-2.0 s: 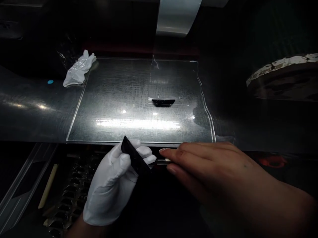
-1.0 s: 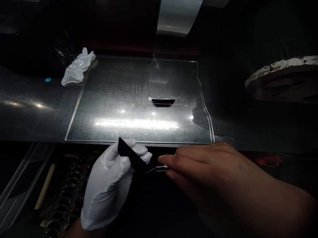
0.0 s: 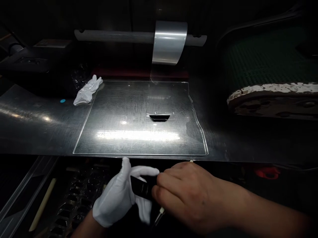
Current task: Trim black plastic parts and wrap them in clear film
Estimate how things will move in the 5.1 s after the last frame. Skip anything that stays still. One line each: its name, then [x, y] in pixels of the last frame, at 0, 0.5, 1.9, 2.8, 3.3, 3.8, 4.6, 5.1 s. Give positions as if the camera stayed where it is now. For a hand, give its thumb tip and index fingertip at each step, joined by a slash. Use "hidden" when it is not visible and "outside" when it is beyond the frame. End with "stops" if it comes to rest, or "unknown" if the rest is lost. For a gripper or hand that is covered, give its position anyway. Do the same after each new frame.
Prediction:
black trapezoid plastic part: [143, 187] [151, 206] [119, 173] [145, 181] [157, 184] [142, 173] hidden hidden
slim metal trimming knife: [161, 213] [163, 219] [213, 122] [225, 130] [220, 128] stops
red air blow gun: [267, 173] [267, 173] [267, 173] [267, 173] [267, 173] [186, 197] [187, 190] [210, 166]
right hand: [161, 193]/[165, 199] [161, 197]/[167, 200] [210, 126]/[208, 118] [233, 144]/[229, 135] [240, 159]/[235, 158] [188, 207]/[191, 206] [185, 193]/[185, 191] unknown

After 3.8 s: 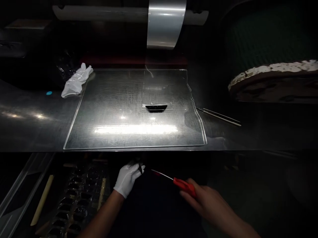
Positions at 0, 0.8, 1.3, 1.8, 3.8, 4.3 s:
black trapezoid plastic part: [141, 166] hidden hidden [162, 130] [160, 152] [139, 152]
red air blow gun: [185, 187] [186, 180] [214, 156] [273, 106] [288, 166] outside
right hand: [187, 196]/[190, 195] [184, 183]/[184, 181] unknown

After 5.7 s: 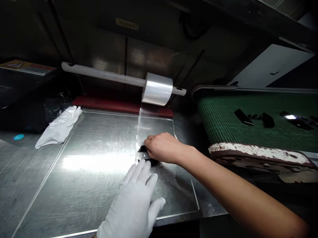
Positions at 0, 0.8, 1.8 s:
slim metal trimming knife: hidden [203, 170] [181, 158]
left hand: [162, 198]/[157, 175] [138, 153]/[138, 142] [136, 157]/[139, 146]
right hand: [150, 148]/[151, 149] [210, 173]/[204, 169] [188, 159]/[179, 156]

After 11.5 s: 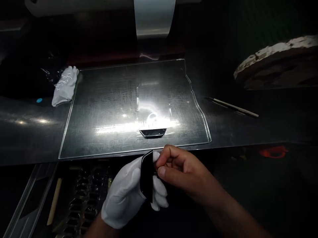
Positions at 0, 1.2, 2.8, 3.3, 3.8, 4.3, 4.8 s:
black trapezoid plastic part: [147, 176] [148, 181] hidden hidden [128, 183] [125, 189] [129, 193]
slim metal trimming knife: [233, 107] [233, 107] [233, 107] [233, 107] [217, 107] [147, 171] [151, 181]
left hand: [139, 165]/[159, 157] [141, 188]/[158, 163] unknown
right hand: [156, 169]/[162, 169] [168, 186]/[157, 178] unknown

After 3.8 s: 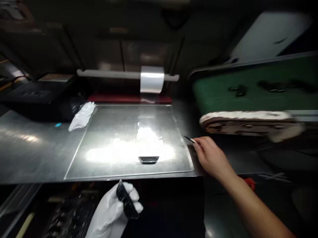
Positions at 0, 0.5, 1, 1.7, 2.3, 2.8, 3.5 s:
black trapezoid plastic part: [127, 201] [126, 203] [127, 208] [128, 213] [131, 212] [125, 208] [128, 206]
slim metal trimming knife: [194, 141] [140, 196] [143, 207] [143, 210] [145, 211] [140, 203] [144, 219]
left hand: [125, 200]/[129, 189] [123, 200]/[136, 187] [124, 205]/[138, 194] [126, 206]/[140, 190] [129, 206]/[142, 195] [121, 202]/[137, 187] [125, 202]/[138, 190]
right hand: [193, 144]/[189, 142] [147, 202]/[132, 186] [152, 203]/[136, 199] [152, 205]/[136, 199] [154, 210]/[137, 205] [149, 204]/[135, 192] [152, 212]/[135, 206]

